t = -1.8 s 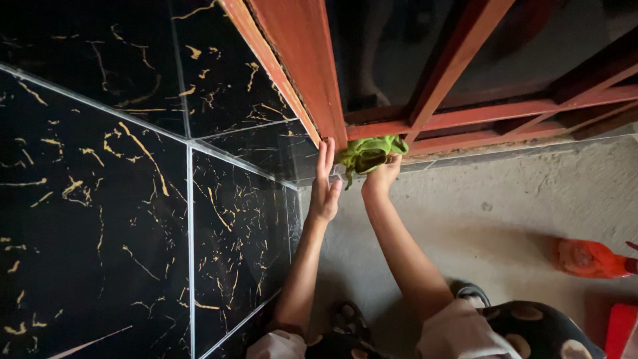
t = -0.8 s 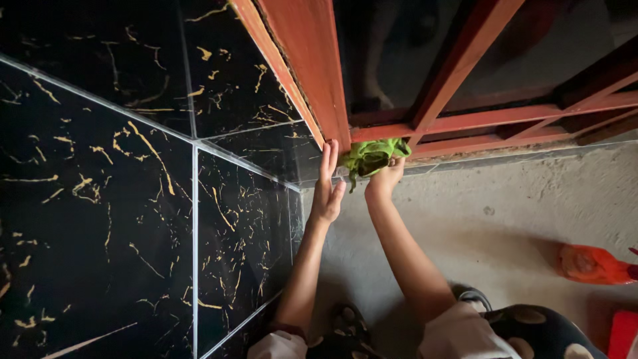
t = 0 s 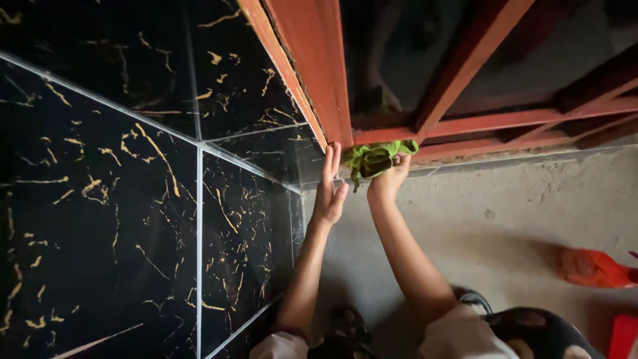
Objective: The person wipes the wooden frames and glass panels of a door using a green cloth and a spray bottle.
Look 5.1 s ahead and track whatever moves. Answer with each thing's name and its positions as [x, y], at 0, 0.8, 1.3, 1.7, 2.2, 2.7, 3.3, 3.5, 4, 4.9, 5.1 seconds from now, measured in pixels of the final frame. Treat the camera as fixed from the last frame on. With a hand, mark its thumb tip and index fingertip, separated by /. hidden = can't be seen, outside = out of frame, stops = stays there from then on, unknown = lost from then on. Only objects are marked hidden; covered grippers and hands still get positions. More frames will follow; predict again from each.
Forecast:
right hand: [384, 149]/[392, 153] [382, 151]/[390, 152] [380, 158]/[393, 153] [382, 152]/[391, 152] [383, 157]/[396, 150] [378, 153]/[395, 145] [380, 160]/[396, 155] [379, 158]/[396, 151] [381, 154]/[401, 143] [375, 152]/[400, 139] [372, 154]/[397, 144]

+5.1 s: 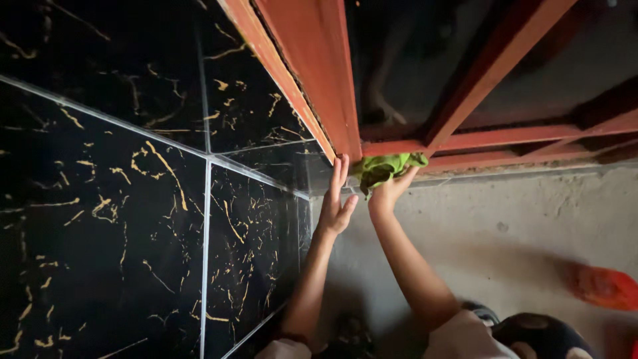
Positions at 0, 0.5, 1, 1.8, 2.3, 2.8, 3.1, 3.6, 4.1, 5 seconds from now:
green cloth: [385, 170] [381, 172] [380, 172] [380, 175] [383, 195] [406, 240] [430, 258] [486, 294] [470, 297] [369, 254]
orange spray bottle with white nozzle: [608, 288] [608, 288] [608, 288] [608, 288] [608, 288] [608, 288] [608, 288] [608, 288] [566, 326] [438, 280]
left hand: [357, 196]/[336, 158] [354, 198]/[333, 163] [354, 198]/[333, 162] [355, 198]/[335, 162] [367, 207]/[358, 178] [407, 231]/[403, 220] [427, 246]/[425, 233] [490, 283]/[478, 260] [477, 286]/[467, 264] [374, 242]/[366, 222]
right hand: [384, 161]/[409, 152] [384, 164]/[403, 154] [381, 166]/[401, 156] [382, 167]/[399, 159] [398, 194]/[394, 181] [415, 236]/[415, 225] [450, 253]/[454, 237] [539, 316]/[582, 313] [521, 297]/[539, 302] [416, 246]/[417, 228]

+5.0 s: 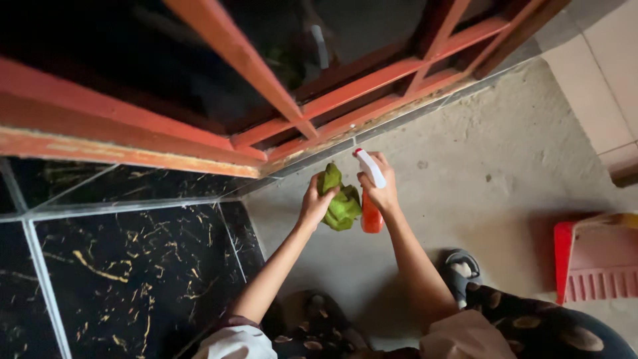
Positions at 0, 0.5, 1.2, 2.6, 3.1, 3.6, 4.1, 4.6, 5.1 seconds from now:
green cloth: [339, 200] [335, 198] [333, 196] [336, 194] [345, 188] [328, 181] [358, 171] [404, 112] [371, 127]
orange spray bottle with white nozzle: [371, 194] [359, 189] [355, 192] [396, 179] [373, 190] [354, 204] [348, 204] [349, 186] [346, 185]
left hand: [338, 188]/[328, 174] [332, 187]/[322, 174] [332, 182]/[323, 173] [332, 181]/[321, 170] [341, 184]/[337, 158] [359, 197]/[349, 161] [355, 188]/[351, 167] [351, 196]/[341, 181] [347, 191]/[335, 177]
right hand: [364, 176]/[359, 161] [349, 178]/[345, 164] [343, 183]/[337, 163] [402, 161]/[402, 143] [366, 172]/[365, 155] [334, 203]/[347, 160] [354, 189]/[348, 172] [413, 109]/[425, 97] [377, 124]/[387, 112]

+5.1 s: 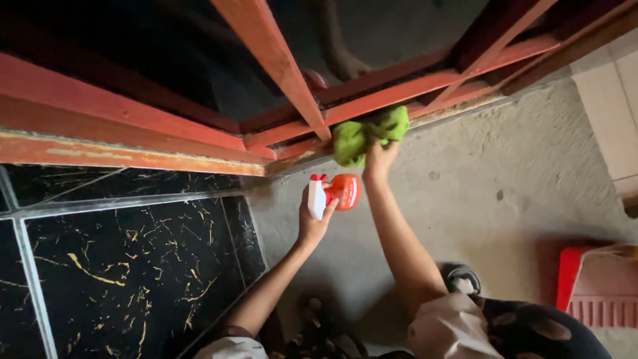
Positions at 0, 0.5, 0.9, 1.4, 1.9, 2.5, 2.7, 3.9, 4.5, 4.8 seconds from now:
green cloth: [367, 135] [453, 119] [426, 128] [403, 132] [388, 157] [378, 132] [369, 133] [393, 121] [296, 157] [310, 137]
orange spray bottle with white nozzle: [336, 192] [349, 193] [349, 192] [347, 201] [338, 215] [294, 232] stops
left hand: [336, 199]/[325, 184] [349, 201]/[340, 184] [351, 199]/[341, 185] [355, 210]/[343, 193] [353, 222]/[346, 201] [313, 201]/[319, 182] [286, 197]/[288, 178] [282, 189]/[281, 171] [270, 187]/[270, 178] [264, 194]/[262, 183]
right hand: [372, 133]/[384, 122] [460, 114]/[474, 105] [422, 124]/[434, 112] [404, 140]/[416, 126] [404, 156]/[407, 137] [354, 155]/[341, 150] [342, 160]/[328, 154] [375, 150]/[356, 147] [293, 180]/[271, 173] [287, 160]/[273, 145]

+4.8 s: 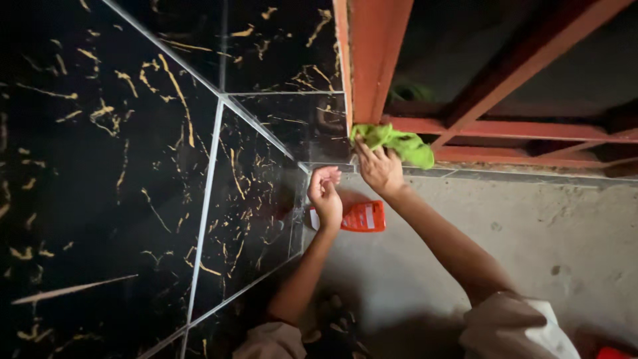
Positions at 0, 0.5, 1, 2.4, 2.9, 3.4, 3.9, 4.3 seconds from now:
green cloth: [395, 144] [400, 150] [401, 152] [414, 139] [431, 64] [406, 151] [425, 60] [415, 56]
left hand: [329, 181]/[334, 169] [326, 177]/[331, 164] [324, 170]/[330, 158] [324, 145]/[331, 134] [320, 124]/[323, 111] [329, 105]/[331, 88] [332, 97]/[335, 76] [328, 95]/[331, 75]
right hand: [362, 156]/[356, 138] [389, 172]/[371, 154] [378, 167]/[366, 147] [380, 141]/[375, 124] [386, 35]/outside [383, 150]/[376, 132] [391, 29]/outside [375, 39]/outside

